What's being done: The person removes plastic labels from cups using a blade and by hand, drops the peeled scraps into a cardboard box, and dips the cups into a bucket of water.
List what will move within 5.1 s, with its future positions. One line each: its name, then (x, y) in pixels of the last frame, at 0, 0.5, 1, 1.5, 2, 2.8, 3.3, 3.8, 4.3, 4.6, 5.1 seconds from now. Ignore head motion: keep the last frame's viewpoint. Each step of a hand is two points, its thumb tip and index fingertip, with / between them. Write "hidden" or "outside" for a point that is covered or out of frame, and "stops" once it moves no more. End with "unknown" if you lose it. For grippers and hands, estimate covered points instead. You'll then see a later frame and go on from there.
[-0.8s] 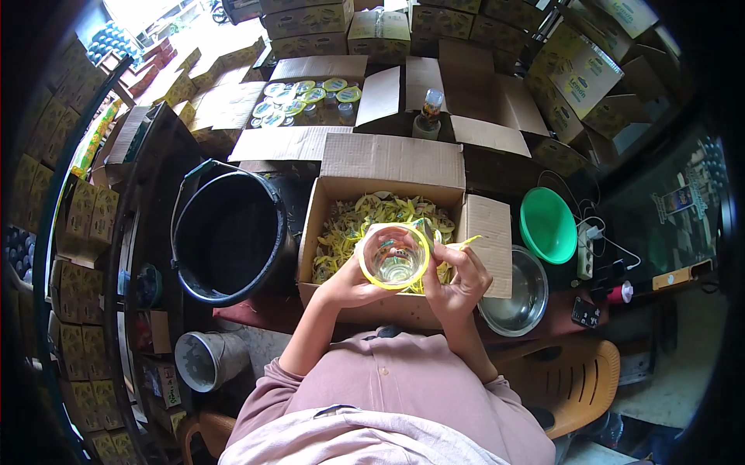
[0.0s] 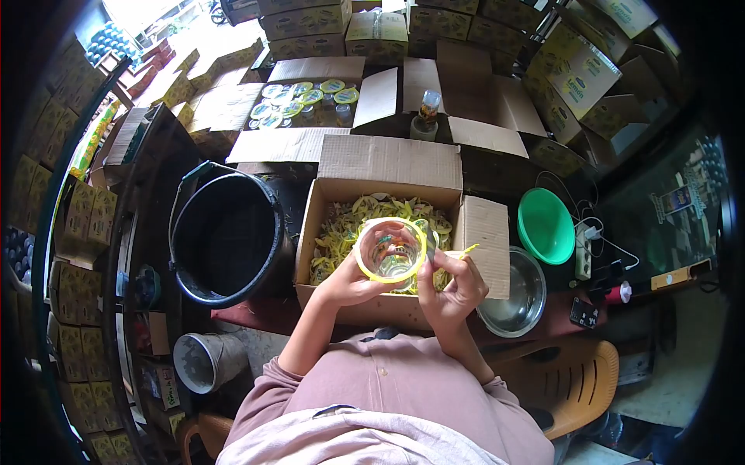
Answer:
clear plastic cup with yellow rim: (391, 251) (394, 255) (383, 259) (383, 253) (385, 257) (390, 258) (390, 257) (395, 261) (395, 261) (373, 257) (377, 275)
small metal blade: (431, 243) (433, 240) (449, 221) (421, 245) (425, 249) (432, 256) (434, 250) (435, 246) (433, 239) (431, 275) (466, 286)
left hand: (403, 284)/(397, 223) (403, 293)/(403, 231) (380, 284)/(394, 231) (403, 285)/(389, 222) (404, 293)/(392, 224) (404, 294)/(398, 230) (403, 294)/(399, 229) (404, 298)/(403, 234) (404, 297)/(405, 234) (388, 292)/(379, 228) (385, 285)/(369, 251)
right hand: (429, 261)/(435, 254) (428, 260)/(434, 251) (445, 240)/(453, 229) (419, 260)/(427, 252) (418, 268)/(429, 258) (424, 273)/(435, 265) (426, 268)/(435, 260) (429, 262)/(437, 256) (429, 253)/(438, 242) (435, 282)/(448, 232) (463, 285)/(477, 272)

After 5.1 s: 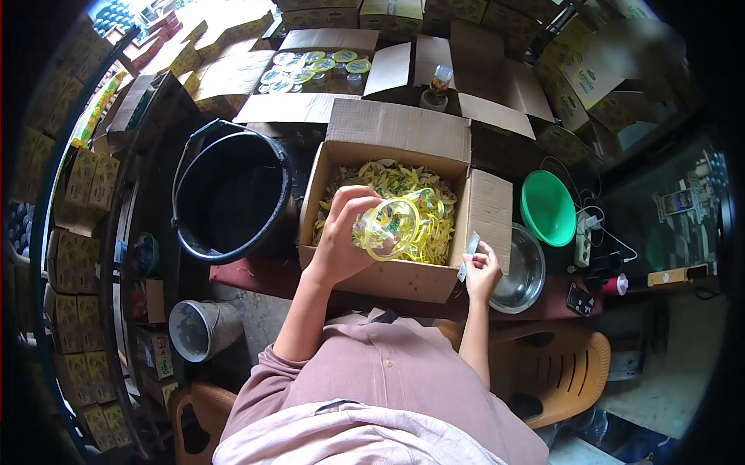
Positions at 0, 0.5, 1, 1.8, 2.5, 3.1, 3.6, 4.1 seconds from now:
clear plastic cup with yellow rim: (385, 228) (322, 227) (233, 205) (220, 213) (457, 54) (430, 86) (434, 80) (431, 85)
small metal blade: (469, 255) (467, 256) (437, 256) (437, 256) hidden hidden hidden hidden
left hand: (393, 239)/(380, 201) (340, 249)/(310, 200) (193, 204)/(220, 192) (159, 215)/(153, 207) (172, 224)/(158, 230) (171, 227)/(160, 232) (171, 229)/(162, 233) (173, 230)/(168, 233)
right hand: (466, 254)/(480, 242) (470, 247)/(485, 241) (221, 237)/(231, 188) (218, 237)/(215, 209) (461, 51)/(477, 46) (445, 111)/(453, 102) (426, 73)/(446, 61) (420, 82)/(436, 67)

